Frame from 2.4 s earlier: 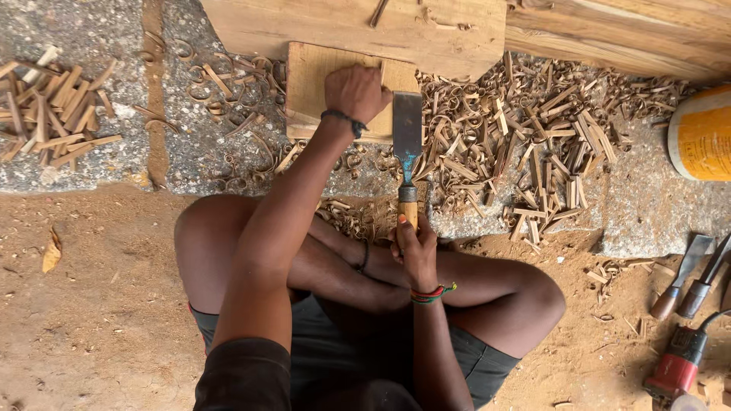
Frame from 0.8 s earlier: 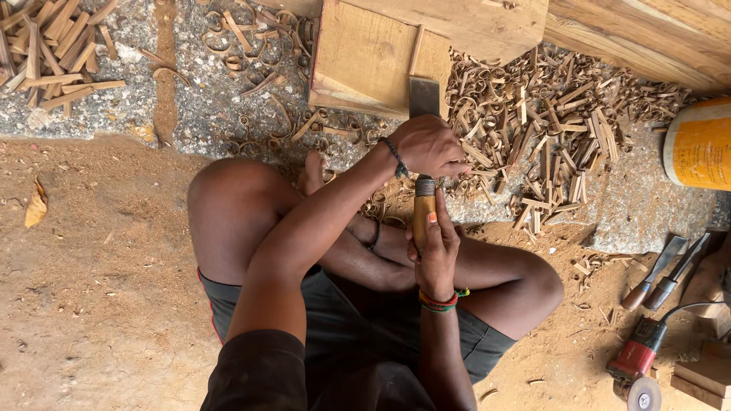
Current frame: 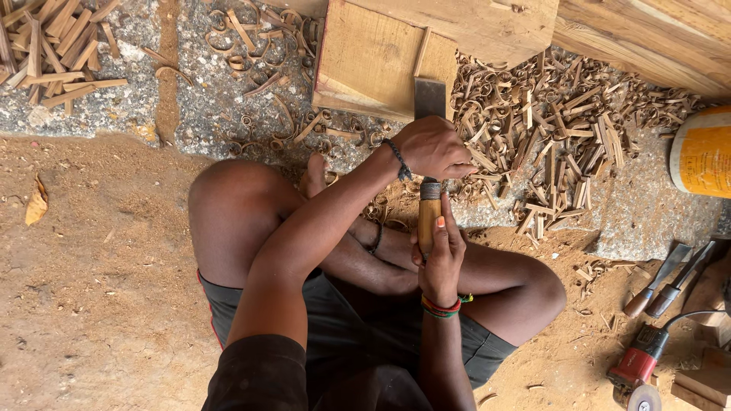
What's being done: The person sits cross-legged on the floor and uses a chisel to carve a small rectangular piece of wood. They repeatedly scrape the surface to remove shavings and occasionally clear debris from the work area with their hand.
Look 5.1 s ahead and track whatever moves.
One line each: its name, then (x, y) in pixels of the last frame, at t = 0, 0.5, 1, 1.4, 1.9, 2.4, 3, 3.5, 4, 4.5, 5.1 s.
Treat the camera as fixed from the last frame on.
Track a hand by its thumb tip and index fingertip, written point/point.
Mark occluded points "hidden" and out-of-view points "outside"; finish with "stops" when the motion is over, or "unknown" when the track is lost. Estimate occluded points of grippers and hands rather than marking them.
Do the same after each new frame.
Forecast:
wide chisel with yellow wooden handle and blue neck: (431, 169) (432, 167) (424, 160) (423, 141) (446, 116) (458, 133) (436, 139) (439, 124) (487, 138) (468, 177) (446, 165)
left hand: (469, 171)/(443, 166) (474, 161)/(444, 160) (467, 155)/(436, 150) (466, 147)/(434, 142) (494, 127)/(460, 116) (510, 147)/(481, 140) (476, 135)/(462, 137) (477, 124)/(459, 123) (486, 160)/(484, 153) (413, 88)/(416, 50) (418, 73)/(413, 34)
right hand: (443, 217)/(443, 193) (445, 214)/(444, 189) (431, 205)/(434, 180) (429, 187)/(433, 164) (442, 161)/(448, 139) (467, 188)/(470, 162) (446, 188)/(447, 164) (446, 168)/(448, 147) (488, 193)/(481, 169) (461, 228)/(471, 201) (446, 215)/(453, 190)

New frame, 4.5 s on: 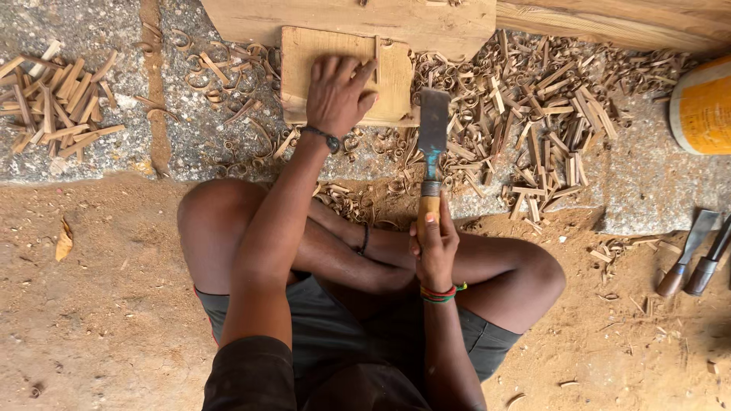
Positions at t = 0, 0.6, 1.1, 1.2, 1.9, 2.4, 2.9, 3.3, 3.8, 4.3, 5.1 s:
wide chisel with yellow wooden handle and blue neck: (432, 166) (410, 158) (401, 157) (400, 158) (394, 149) (394, 136) (393, 112) (432, 132) (425, 167) (406, 163) (397, 157)
left hand: (375, 96)/(370, 62) (379, 83)/(365, 49) (447, 163)/(451, 134) (446, 162)/(445, 139) (439, 143)/(422, 145) (439, 130)/(414, 129) (444, 104)/(429, 103) (406, 101)/(406, 81) (376, 93)/(368, 73) (429, 128)/(426, 89) (438, 138)/(418, 143)
right hand: (431, 214)/(441, 189) (414, 204)/(423, 182) (410, 201)/(415, 181) (410, 201)/(414, 180) (396, 189)/(404, 170) (394, 174)/(403, 157) (393, 157)/(401, 139) (431, 180)/(437, 159) (422, 217)/(434, 194) (417, 211)/(423, 188) (404, 198)/(408, 178)

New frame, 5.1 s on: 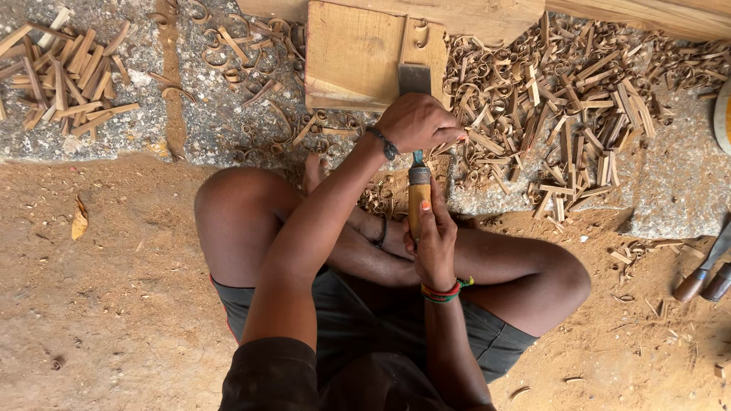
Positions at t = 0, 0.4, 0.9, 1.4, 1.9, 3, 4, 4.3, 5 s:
wide chisel with yellow wooden handle and blue neck: (418, 153) (415, 144) (418, 113) (432, 135) (490, 179) (412, 151) (409, 129) (446, 150) (477, 209)
thin wooden strip: (403, 40) (403, 40) (403, 40) (403, 40) (403, 44) (402, 44) (402, 44) (402, 44) (372, 6)
left hand: (464, 134)/(441, 138) (462, 131)/(435, 131) (466, 104)/(440, 103) (437, 122)/(430, 127) (403, 87)/(401, 58) (457, 146)/(446, 138) (453, 125)/(448, 116) (436, 110)/(440, 84) (364, 34)/(354, 29)
right hand: (426, 200)/(429, 177) (418, 195)/(424, 170) (415, 158)/(424, 136) (440, 181)/(437, 159) (473, 231)/(491, 206) (420, 201)/(426, 176) (411, 194)/(415, 163) (442, 199)/(447, 173) (473, 250)/(483, 222)

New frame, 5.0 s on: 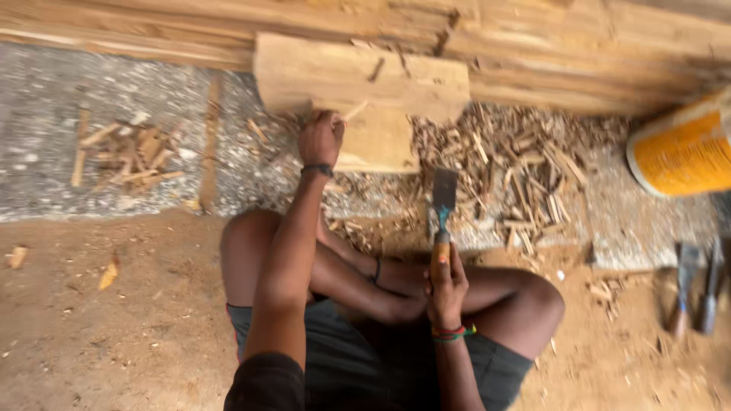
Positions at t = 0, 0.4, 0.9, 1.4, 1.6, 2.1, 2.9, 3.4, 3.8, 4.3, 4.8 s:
wide chisel with yellow wooden handle and blue neck: (442, 223) (391, 228) (379, 206) (373, 217) (363, 211) (344, 207) (349, 205) (345, 207) (355, 205) (383, 204) (377, 196)
thin wooden strip: (353, 113) (251, 132) hidden hidden hidden hidden hidden hidden hidden hidden hidden
thin wooden strip: hidden hidden hidden hidden hidden hidden hidden hidden (530, 187) (434, 161) (352, 140)
left hand: (346, 119)/(339, 117) (237, 156)/(227, 154) (147, 189)/(83, 169) (325, 187)/(313, 165) (401, 201)/(397, 182) (532, 236)/(550, 217) (513, 206)/(521, 195) (511, 214)/(514, 215) (515, 213)/(525, 205) (352, 161)/(360, 159) (347, 147)/(358, 143)
right hand: (445, 253)/(452, 237) (394, 266)/(403, 246) (383, 244)/(385, 236) (366, 258)/(372, 246) (359, 258)/(365, 246) (347, 257)/(344, 256) (340, 261)/(339, 254) (343, 262)/(344, 254) (357, 250)/(362, 240) (377, 242)/(380, 242) (373, 232)/(374, 238)

